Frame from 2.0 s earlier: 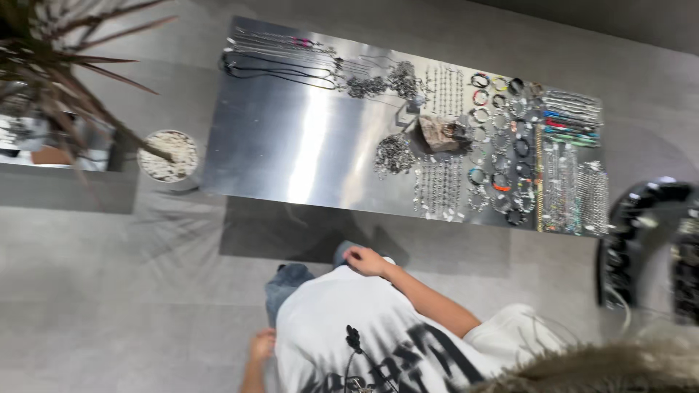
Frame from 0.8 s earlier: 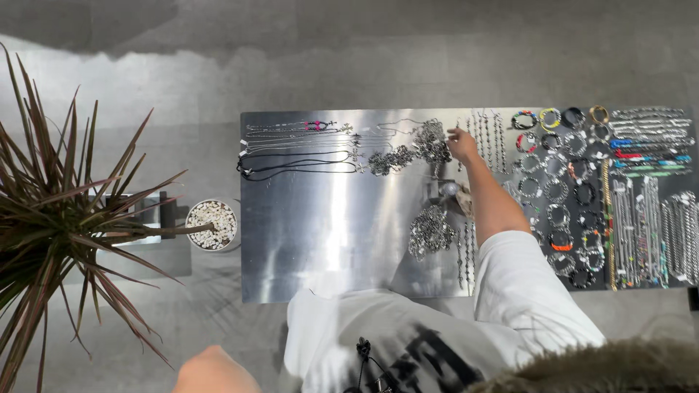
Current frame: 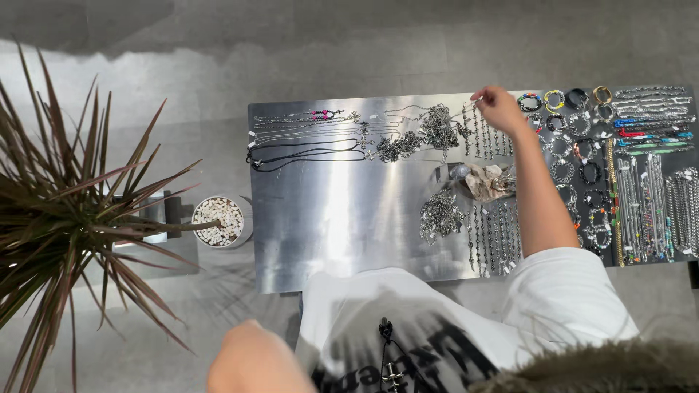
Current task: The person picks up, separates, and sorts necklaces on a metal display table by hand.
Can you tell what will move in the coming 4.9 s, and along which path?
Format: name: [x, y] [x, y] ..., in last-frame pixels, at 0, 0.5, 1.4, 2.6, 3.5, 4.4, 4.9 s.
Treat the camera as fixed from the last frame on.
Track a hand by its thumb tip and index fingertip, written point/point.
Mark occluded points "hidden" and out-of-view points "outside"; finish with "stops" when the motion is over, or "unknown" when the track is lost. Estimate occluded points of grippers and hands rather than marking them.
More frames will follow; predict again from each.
silver chain necklace with ring pendant: [463, 114] [475, 124] [386, 196] [319, 194] [325, 192] [328, 181] [329, 185]
left hand: [279, 328]/[257, 342] [370, 211]/[377, 203] [326, 198]/[332, 193] [310, 141]/[309, 136] [325, 141]/[321, 136] [330, 133]/[328, 131] [334, 135]/[331, 132]
right hand: [479, 104]/[476, 101] [512, 97]/[510, 92] [449, 198]/[453, 192] [334, 242]/[336, 236] [330, 242]/[332, 238] stops

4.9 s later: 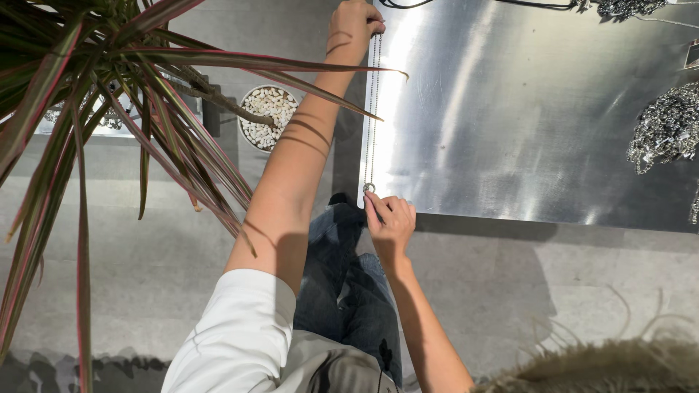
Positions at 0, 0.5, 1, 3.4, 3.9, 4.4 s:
silver chain necklace with ring pendant: [372, 112] [375, 111] [375, 108] [367, 105] [322, 131] [322, 131]
left hand: [384, 24]/[380, 19] [386, 22]/[382, 19] [387, 19]/[376, 23] [371, 8]/[362, 19] [273, 171]/[277, 166] [288, 258]/[295, 263]
right hand: [366, 199]/[368, 192] [366, 196]/[368, 192] [366, 196]/[368, 192] [358, 221]/[362, 223] [411, 335]/[412, 329] [406, 251]/[406, 241]

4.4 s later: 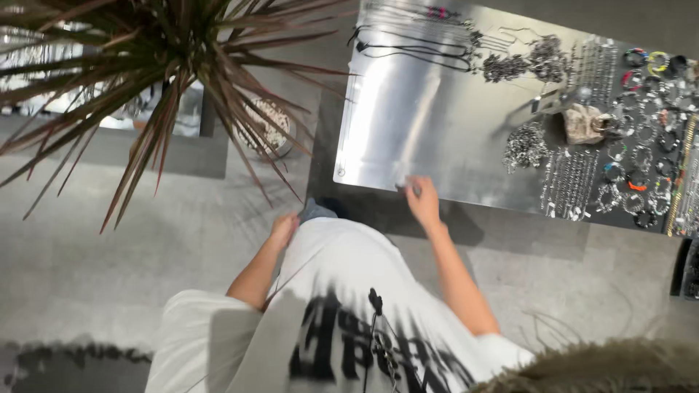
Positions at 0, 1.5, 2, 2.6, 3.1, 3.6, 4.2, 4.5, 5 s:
silver chain necklace with ring pendant: [347, 124] [327, 130] [323, 125] [318, 117] [310, 107] [314, 83] stops
thin silver necklace with small pendant and tag: hidden hidden hidden hidden hidden hidden hidden [552, 20] outside
left hand: [299, 206]/[303, 212] [326, 184]/[323, 184] [327, 184]/[324, 184] [327, 184]/[325, 183] [328, 184]/[327, 182] [326, 246]/[330, 251] [353, 180]/[353, 180] [362, 211]/[362, 206] [353, 216]/[356, 212]
right hand: [408, 186]/[410, 178] [359, 113]/[349, 84] [359, 113]/[350, 82] [358, 112]/[348, 81] [364, 110]/[352, 76] [469, 55]/[477, 24] [562, 15]/[561, 8] [555, 20]/[559, 15] outside

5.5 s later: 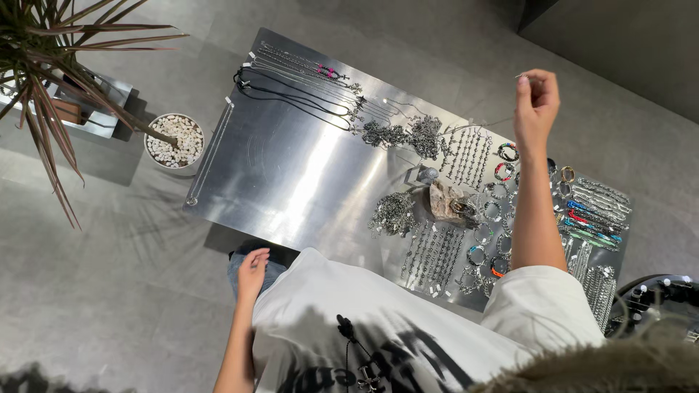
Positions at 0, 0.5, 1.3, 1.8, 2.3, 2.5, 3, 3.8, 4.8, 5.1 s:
thin silver necklace with small pendant and tag: [489, 121] [498, 130] [297, 177] [291, 173] stops
left hand: [264, 255]/[268, 246] [347, 230]/[350, 211] [269, 229]/[276, 222] [269, 226]/[270, 225] stops
right hand: [524, 77]/[525, 79] [552, 100]/[555, 104] [312, 115]/[314, 120] [309, 120]/[310, 119] [301, 119]/[303, 118] [303, 116]/[306, 116] stops

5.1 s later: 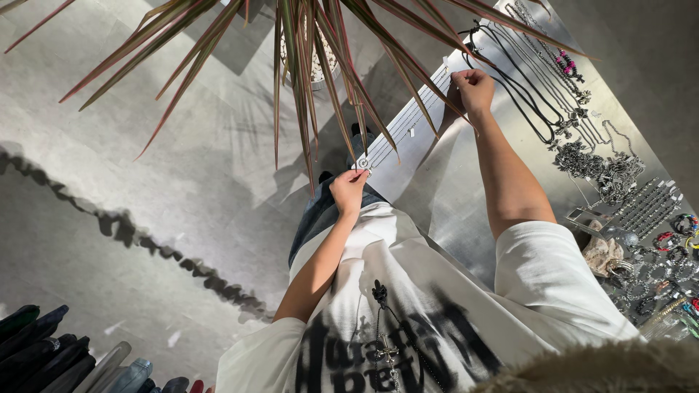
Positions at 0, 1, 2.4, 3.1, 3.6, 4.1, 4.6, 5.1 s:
thin silver necklace with small pendant and tag: [408, 124] [409, 125] [408, 124] [427, 65] stops
silver pendant necklace with tag at clasp: hidden hidden hidden hidden hidden hidden [617, 139] [691, 143]
left hand: [367, 172]/[361, 170] [367, 173]/[361, 170] [366, 172]/[361, 169] [358, 187]/[355, 183] [308, 245]/[309, 247] [386, 188]/[389, 188] [387, 203]/[393, 198] [387, 205]/[393, 199]
right hand: [455, 73]/[458, 77] [454, 75]/[457, 79] [454, 72]/[457, 77] [475, 86]/[474, 92] [629, 151]/[625, 151] [644, 149]/[644, 143] [624, 139]/[625, 145] outside

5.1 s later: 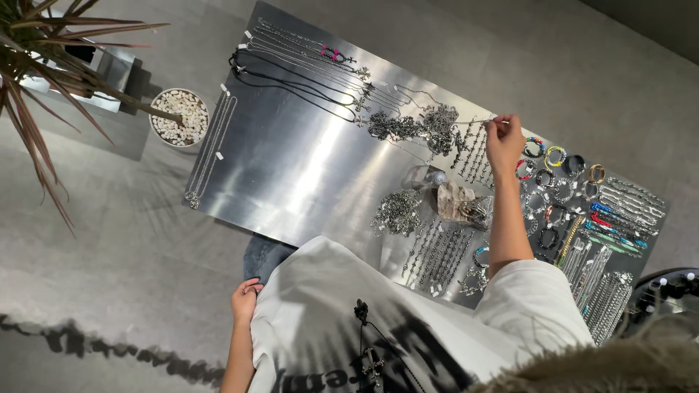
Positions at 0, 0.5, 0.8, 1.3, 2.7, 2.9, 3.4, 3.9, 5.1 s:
silver pendant necklace with tag at clasp: [470, 122] [496, 120] [500, 121] [502, 112] [370, 217] [316, 209] [260, 172] [247, 187] [264, 158]
left hand: [253, 282]/[259, 273] [244, 271]/[250, 264] [246, 268]/[253, 260] [246, 273]/[251, 263] [333, 241]/[353, 240] [289, 245]/[305, 241] [221, 215]/[231, 208] [196, 238]/[210, 223] [249, 212]/[245, 223]
right hand: [491, 121]/[497, 119] [547, 105]/[558, 95] [552, 94]/[570, 76] [560, 76]/[577, 60] [427, 184]/[430, 126] [358, 170]/[359, 117] [313, 143]/[321, 105] [322, 153]/[333, 97] [283, 98]/[284, 95]

